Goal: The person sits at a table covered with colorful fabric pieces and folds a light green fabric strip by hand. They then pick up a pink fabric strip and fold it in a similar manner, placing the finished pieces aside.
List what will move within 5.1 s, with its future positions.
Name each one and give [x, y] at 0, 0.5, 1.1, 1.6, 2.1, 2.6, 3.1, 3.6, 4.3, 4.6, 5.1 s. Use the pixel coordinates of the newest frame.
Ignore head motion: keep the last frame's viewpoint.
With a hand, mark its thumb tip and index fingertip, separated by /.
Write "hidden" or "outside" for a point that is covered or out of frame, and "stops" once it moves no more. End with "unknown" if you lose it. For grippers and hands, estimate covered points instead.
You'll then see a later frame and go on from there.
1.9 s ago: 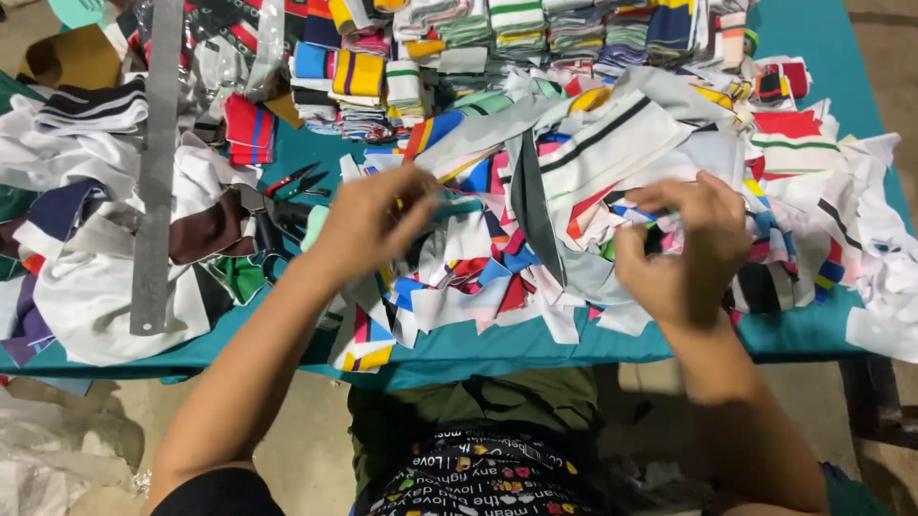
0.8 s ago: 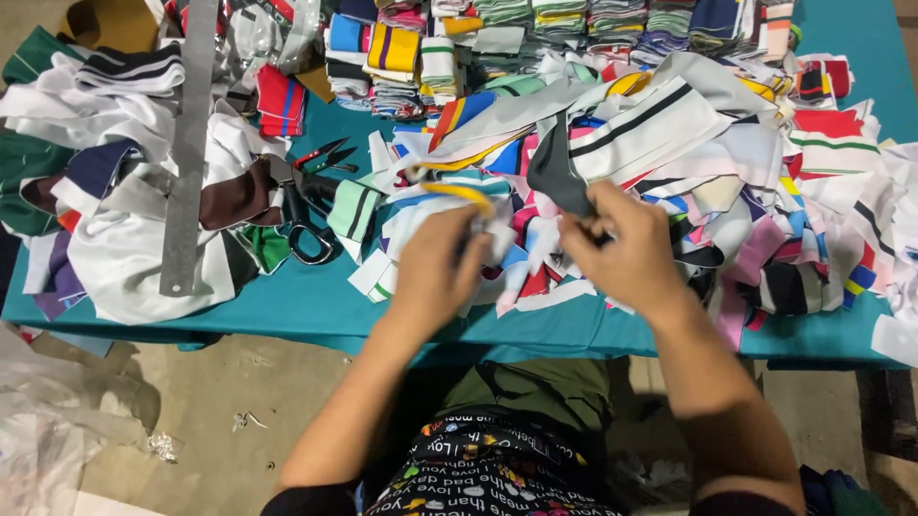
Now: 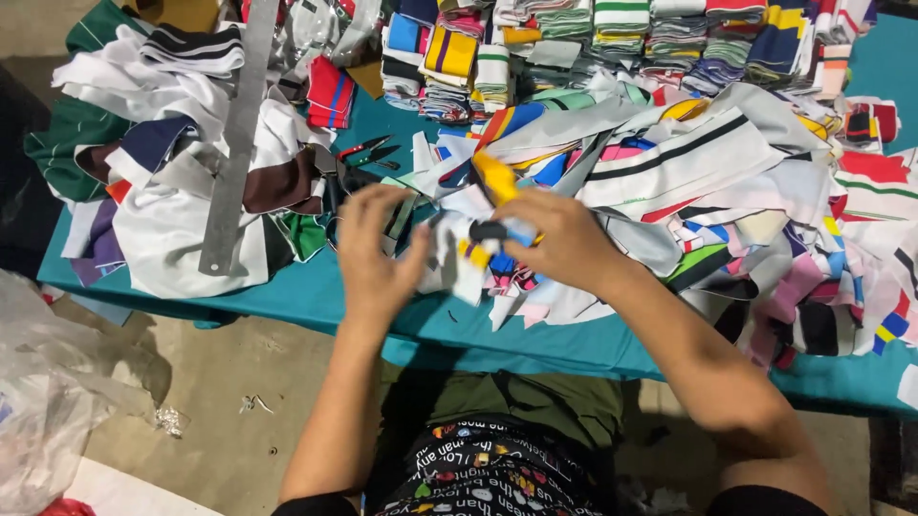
light green fabric strip with black stripe: [410, 198] [435, 189] [536, 188] [521, 176] [511, 168] [543, 165] [573, 162] [567, 183] [559, 187] [564, 218] [591, 195]
yellow, black and blue fabric strip: [495, 178] [545, 172] [593, 167] [596, 175] [572, 187] [568, 198] [596, 229] stops
bunch of mixed colorful fabric scraps: [624, 218] [626, 213] [653, 220] [667, 228] stops
left hand: [421, 223]/[412, 195] [431, 218]/[427, 220] [622, 263]/[621, 278] [576, 163]/[580, 175] [537, 136]/[525, 154] [536, 142]/[534, 161] [540, 183]/[521, 192] [510, 230]/[488, 241] [494, 226]/[465, 230] [489, 213]/[487, 201] [584, 220]/[576, 172]
right hand: [503, 241]/[494, 217] [592, 206]/[560, 155] [627, 225]/[640, 182] [651, 227]/[633, 174] [581, 157]/[554, 137] [540, 163]/[535, 145] [636, 105]/[625, 94] [648, 117]/[663, 79] [663, 99]/[655, 101] [658, 104]/[655, 86] [656, 96]/[638, 99]

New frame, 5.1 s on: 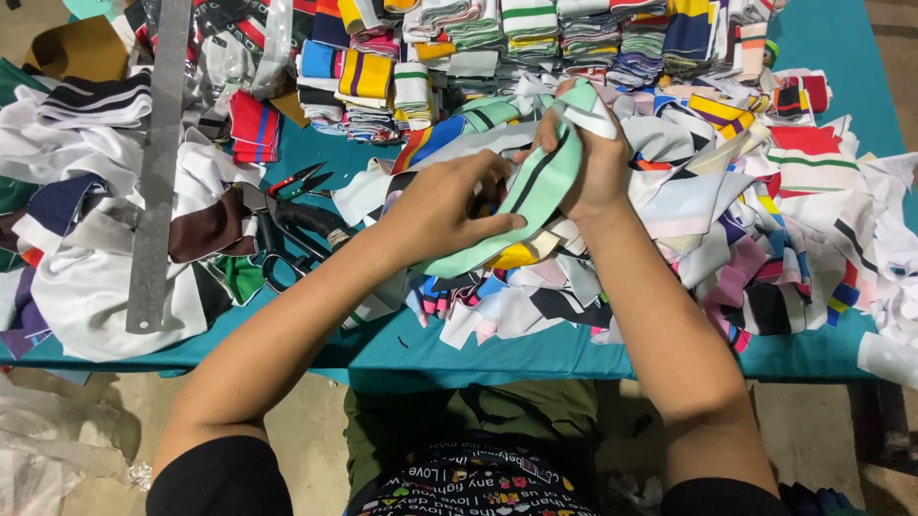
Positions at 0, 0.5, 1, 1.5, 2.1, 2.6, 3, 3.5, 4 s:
light green fabric strip with black stripe: [528, 201] [478, 210] [478, 206] [446, 193] [498, 161] [516, 170] [506, 189] [506, 142] [512, 158]
left hand: [521, 228]/[509, 180] [502, 191]/[477, 209] [491, 185]/[502, 150] [472, 138]/[487, 105] [480, 189]/[511, 176] [499, 203]/[533, 220] [502, 223]/[547, 149] [524, 183]/[546, 118] [516, 212]/[536, 164]
right hand: [576, 95]/[560, 100] [504, 151]/[493, 133] [578, 179]/[573, 140] [477, 168]/[486, 116] [570, 104]/[564, 104] [583, 101]/[573, 104] [497, 189]/[510, 157] [517, 197]/[496, 167] [521, 182]/[525, 196]

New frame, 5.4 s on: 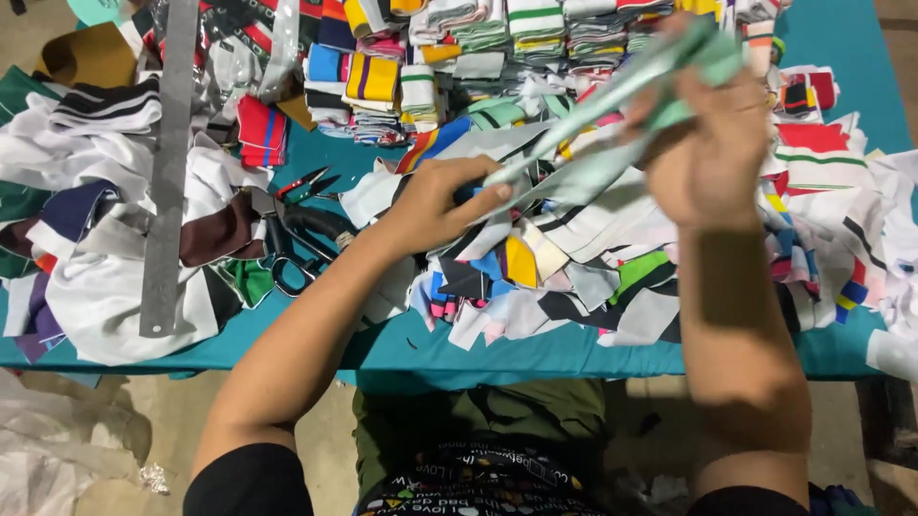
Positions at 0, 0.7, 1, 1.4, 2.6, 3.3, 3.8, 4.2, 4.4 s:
light green fabric strip with black stripe: [667, 86] [680, 261] [645, 255] [570, 307] [481, 319] [483, 313] [461, 246] [443, 238] [436, 238]
left hand: [506, 192]/[517, 189] [494, 342]/[504, 324] [504, 372]/[531, 310] [509, 380]/[541, 377] [490, 311]/[480, 351] [493, 273]/[505, 311] [480, 171]/[501, 158] [425, 151]/[446, 147] [404, 144]/[428, 135]
right hand: [685, 72]/[662, 37] [731, 239]/[729, 202] [691, 219]/[688, 199] [571, 321]/[561, 259] [560, 354]/[584, 321] [579, 329]/[559, 316] [602, 255]/[587, 211] [483, 182]/[477, 159] [442, 212]/[444, 193]

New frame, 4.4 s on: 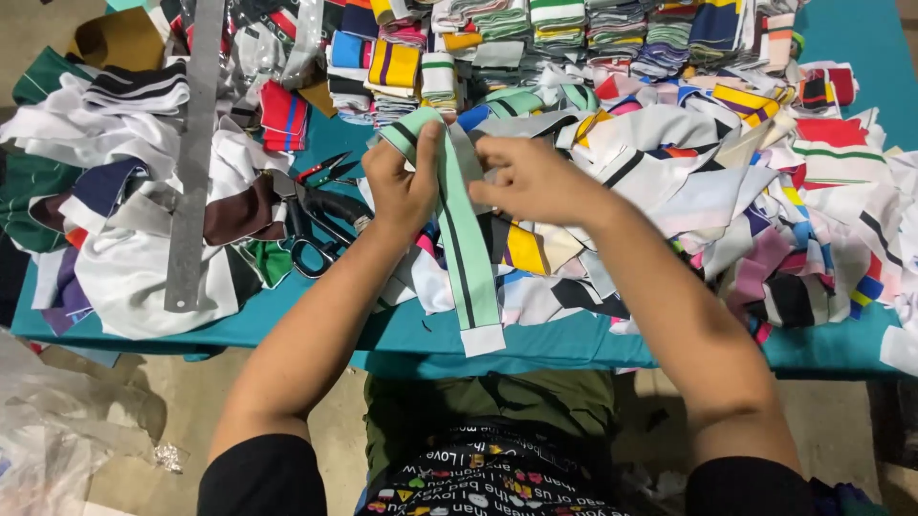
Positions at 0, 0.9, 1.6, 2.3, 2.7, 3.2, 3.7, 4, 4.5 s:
light green fabric strip with black stripe: [459, 215] [458, 218] [447, 211] [461, 183] [511, 126] [464, 139] [442, 131] [463, 143] [455, 135]
left hand: [431, 121]/[454, 113] [456, 150]/[473, 132] [439, 143]/[459, 112] [433, 139]/[457, 113] [485, 217]/[517, 193] [505, 190]/[492, 204] [451, 154]/[458, 135] [488, 168]/[482, 195] [448, 148]/[455, 183]
right hand: [464, 191]/[465, 175] [463, 198]/[461, 179] [446, 252]/[479, 161] [486, 254]/[473, 265] [490, 130]/[482, 87] [467, 153]/[466, 110] [513, 131]/[507, 98] [483, 187]/[476, 158] [492, 144]/[483, 164]

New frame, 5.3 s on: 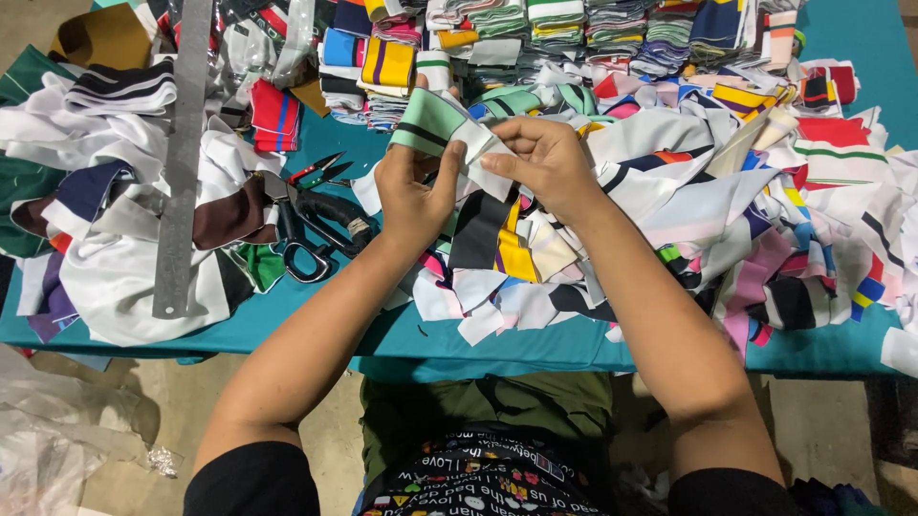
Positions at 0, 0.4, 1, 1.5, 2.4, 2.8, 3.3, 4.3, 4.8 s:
light green fabric strip with black stripe: [448, 135] [445, 131] [446, 140] [443, 133] [432, 144] [455, 124] [487, 159] [484, 162] [476, 160]
left hand: [462, 146]/[434, 109] [475, 155]/[434, 90] [480, 162]/[448, 84] [453, 142]/[442, 156] [448, 146]/[395, 77] [460, 144]/[438, 100] [504, 155]/[493, 92] [476, 143]/[481, 136] [468, 139]/[479, 140]
right hand: [480, 161]/[478, 142] [480, 159]/[478, 111] [482, 158]/[474, 153] [486, 141]/[471, 127] [469, 165]/[477, 108] [519, 122]/[516, 127] [515, 160]/[513, 154] [487, 152]/[494, 160] [496, 141]/[494, 155]

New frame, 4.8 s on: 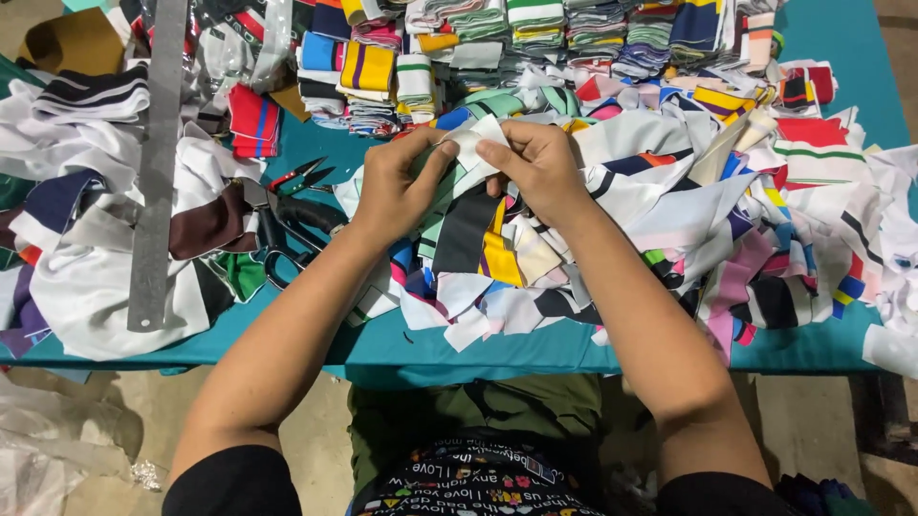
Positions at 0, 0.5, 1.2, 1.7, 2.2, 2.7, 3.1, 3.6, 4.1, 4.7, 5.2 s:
light green fabric strip with black stripe: [459, 165] [456, 172] [453, 177] [451, 178] [454, 179] [452, 178] [450, 177] [452, 182] [454, 178] [455, 166] [496, 211]
left hand: [450, 144]/[461, 144] [438, 130]/[447, 128] [469, 157]/[469, 152] [465, 157]/[466, 137] [467, 148]/[469, 138] [457, 147]/[458, 149] [453, 143]/[460, 142] [461, 149]/[468, 143] [460, 152]/[455, 115] [459, 168]/[458, 163] [520, 196]/[524, 173]
right hand: [479, 146]/[478, 159] [478, 144]/[469, 156] [473, 153]/[468, 160] [470, 160]/[465, 161] [467, 168]/[468, 167] [465, 174]/[466, 167] [467, 160]/[462, 163] [466, 165]/[466, 178] [469, 160]/[468, 173] [491, 138]/[489, 148] [527, 204]/[531, 212]

